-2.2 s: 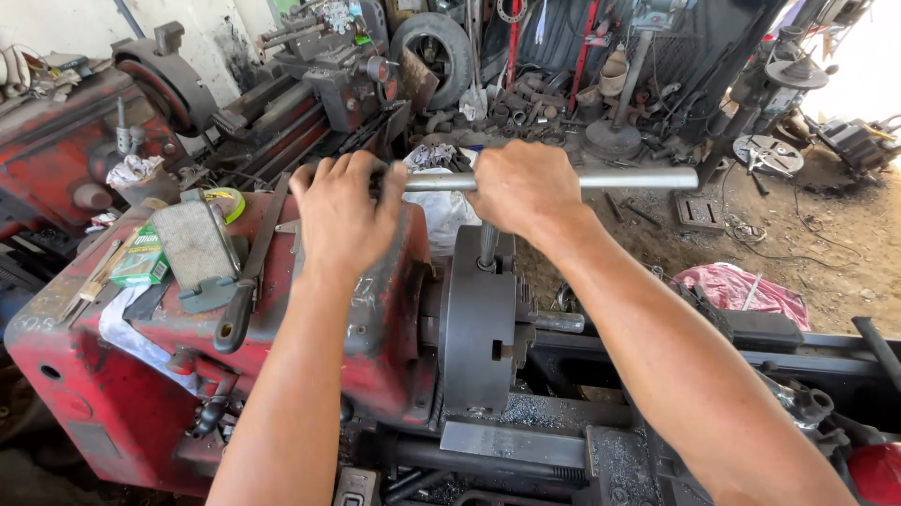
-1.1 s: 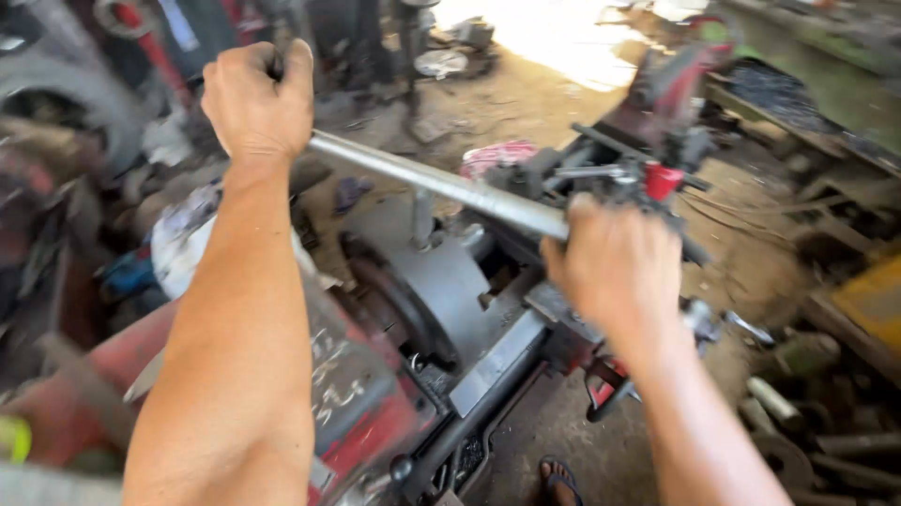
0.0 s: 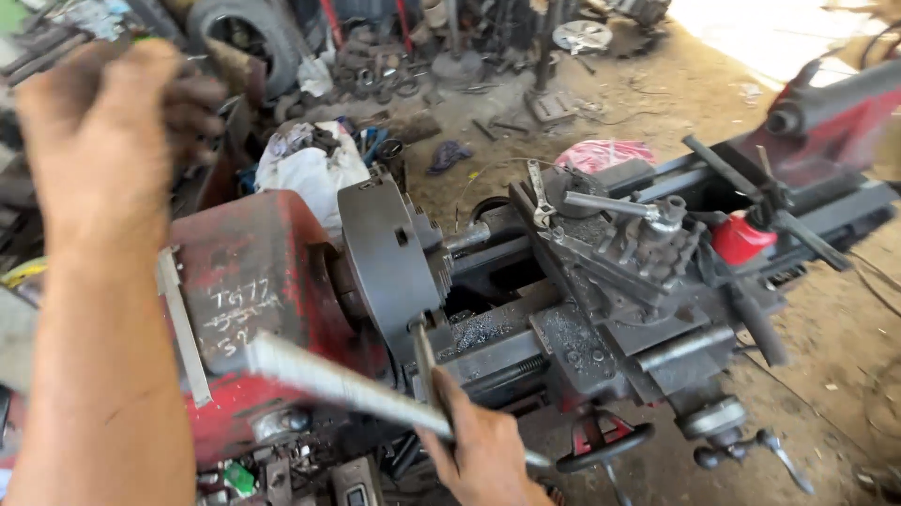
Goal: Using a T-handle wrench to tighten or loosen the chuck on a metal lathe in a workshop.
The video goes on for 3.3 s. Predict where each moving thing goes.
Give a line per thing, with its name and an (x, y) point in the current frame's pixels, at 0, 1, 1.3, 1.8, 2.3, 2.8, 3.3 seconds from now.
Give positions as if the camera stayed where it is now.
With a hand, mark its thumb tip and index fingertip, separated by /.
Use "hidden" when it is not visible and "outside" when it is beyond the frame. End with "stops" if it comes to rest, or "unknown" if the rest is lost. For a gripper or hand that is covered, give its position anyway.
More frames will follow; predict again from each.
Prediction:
steel T-handle chuck wrench: (429, 417) (420, 129) (363, 146) (328, 158) (440, 392) (481, 132) (350, 128)
round gray lathe chuck: (394, 260) (393, 254) (385, 254) (366, 275) (366, 275) (361, 257) (384, 243)
left hand: (167, 52)/(191, 77) (374, 247)/(350, 246) (365, 260)/(337, 254) (225, 186)/(223, 248) (204, 101)/(201, 117) (421, 232)/(346, 204) (447, 291)/(391, 261)
right hand: (420, 425)/(437, 368) (429, 155)/(444, 161) (365, 168)/(381, 174) (340, 173)/(352, 164) (410, 367)/(403, 335) (470, 153)/(489, 155) (350, 144)/(364, 144)

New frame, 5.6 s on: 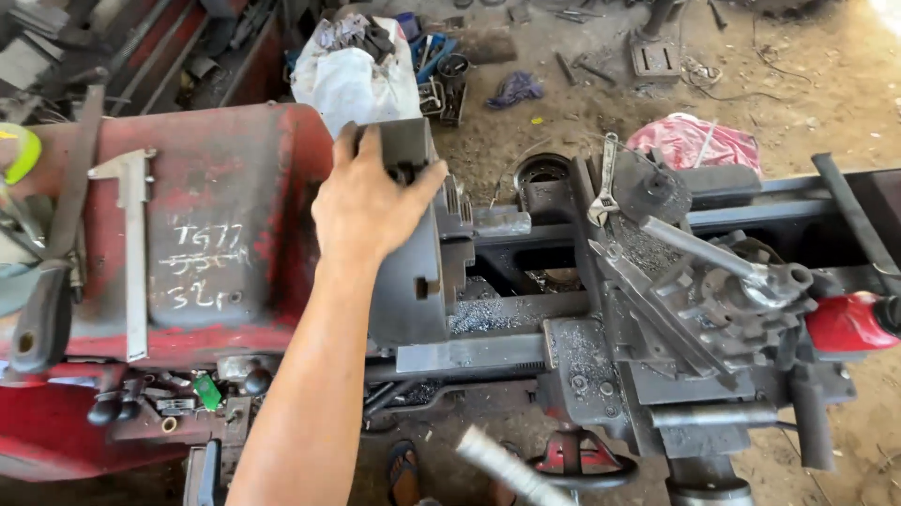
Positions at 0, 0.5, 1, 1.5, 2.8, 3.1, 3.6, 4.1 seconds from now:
steel T-handle chuck wrench: hidden (594, 136) (404, 55) (365, 142) (427, 488) (595, 369) (393, 16) (372, 56)
round gray lathe chuck: (411, 239) (389, 219) (405, 238) (383, 262) (383, 262) (394, 269) (405, 237) (401, 253)
left hand: (448, 166)/(374, 132) (435, 272)/(333, 233) (453, 336)/(362, 311) (169, 229)/(140, 184) (133, 167)/(198, 155) (382, 165)/(331, 136) (450, 310)/(393, 278) (225, 173)/(149, 121)

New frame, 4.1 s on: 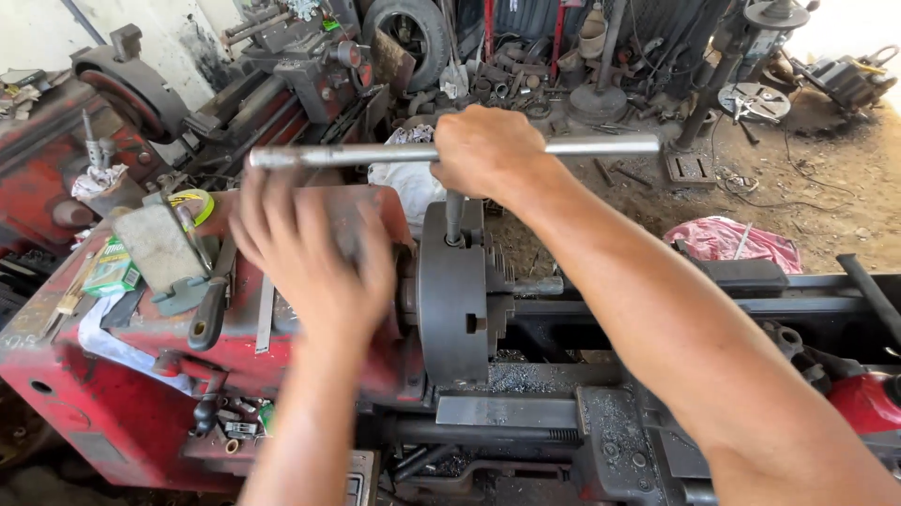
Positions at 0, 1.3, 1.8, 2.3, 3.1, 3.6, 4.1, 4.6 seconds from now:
steel T-handle chuck wrench: (455, 153) (451, 269) (432, 357) (505, 502) (509, 165) (451, 167) (467, 182) (434, 184)
round gray lathe chuck: (458, 292) (458, 292) (458, 292) (457, 303) (454, 272) (453, 293) stops
left hand: (372, 211)/(339, 181) (473, 103)/(458, 103) (357, 106)/(387, 123) (498, 178)/(453, 183) (478, 274)/(431, 236) (387, 212)/(349, 177) (395, 98)/(373, 133) (285, 122)/(296, 136)
right hand: (449, 170)/(468, 178) (432, 449)/(445, 485) (421, 390)/(426, 378) outside/(530, 496) (485, 177)/(504, 196) (433, 182)/(450, 183) (430, 166)/(446, 176) (411, 195)/(436, 194)

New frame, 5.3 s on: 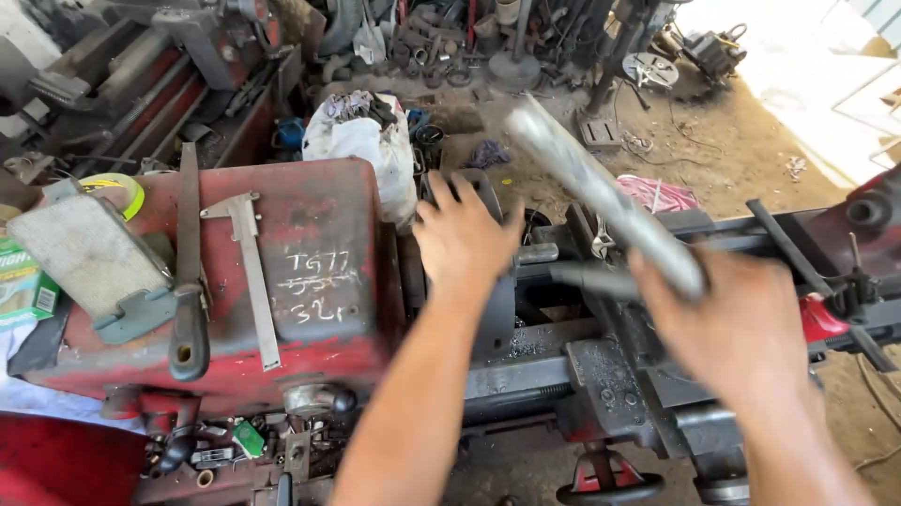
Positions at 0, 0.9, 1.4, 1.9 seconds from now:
steel T-handle chuck wrench: (655, 253) (483, 152) (493, 137) (477, 135)
left hand: (505, 192)/(451, 173) (452, 238)/(411, 199) (378, 137)/(357, 167) (326, 100)/(304, 152)
right hand: (633, 271)/(663, 290) (485, 169)/(504, 165) (495, 162)/(498, 163) (571, 140)/(601, 137)

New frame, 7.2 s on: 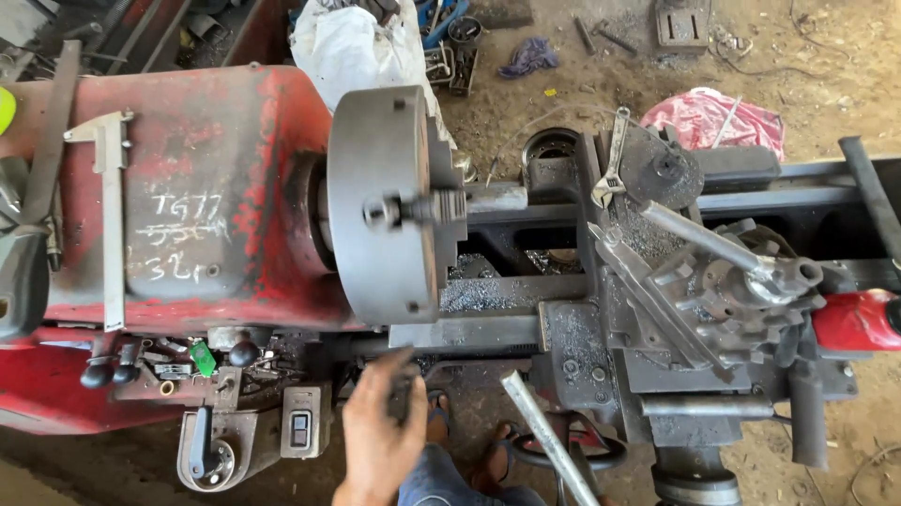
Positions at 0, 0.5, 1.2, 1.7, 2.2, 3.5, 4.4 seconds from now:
steel T-handle chuck wrench: hidden hidden (692, 174) (353, 42) (336, 50) outside outside
round gray lathe chuck: (391, 207) (398, 210) (379, 184) (367, 203) (350, 242) (355, 188) (375, 229)
left hand: (415, 380)/(410, 350) (429, 74)/(360, 55) (427, 222)/(325, 170) (412, 280)/(331, 232) outside/(119, 41) (413, 223)/(367, 155) (127, 61)/(107, 154)

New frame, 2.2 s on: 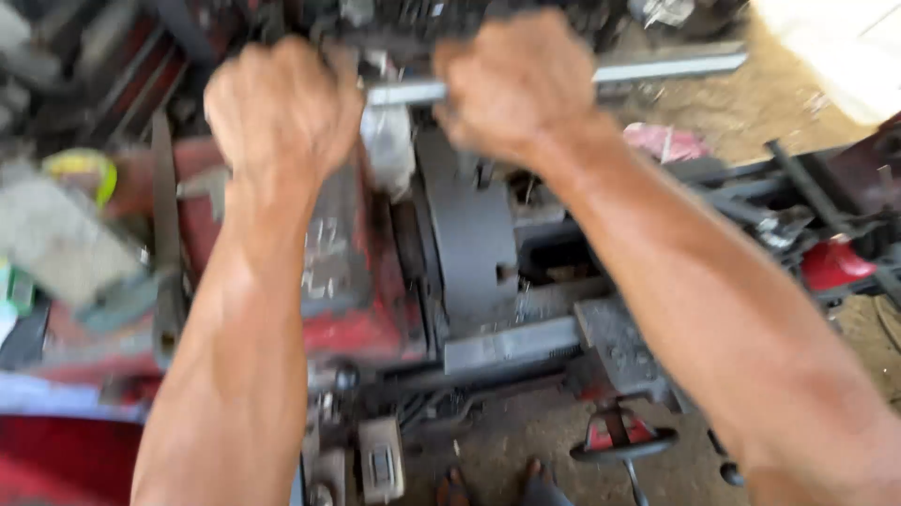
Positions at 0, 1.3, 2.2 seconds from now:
steel T-handle chuck wrench: (472, 84) (542, 13) (480, 27)
round gray lathe chuck: (472, 236) (467, 194) (517, 211)
left hand: (325, 44)/(303, 92) (519, 215)/(482, 164) (375, 93)/(338, 166)
right hand: (452, 85)/(482, 91) (529, 33)/(538, 17) (450, 71)/(455, 52)

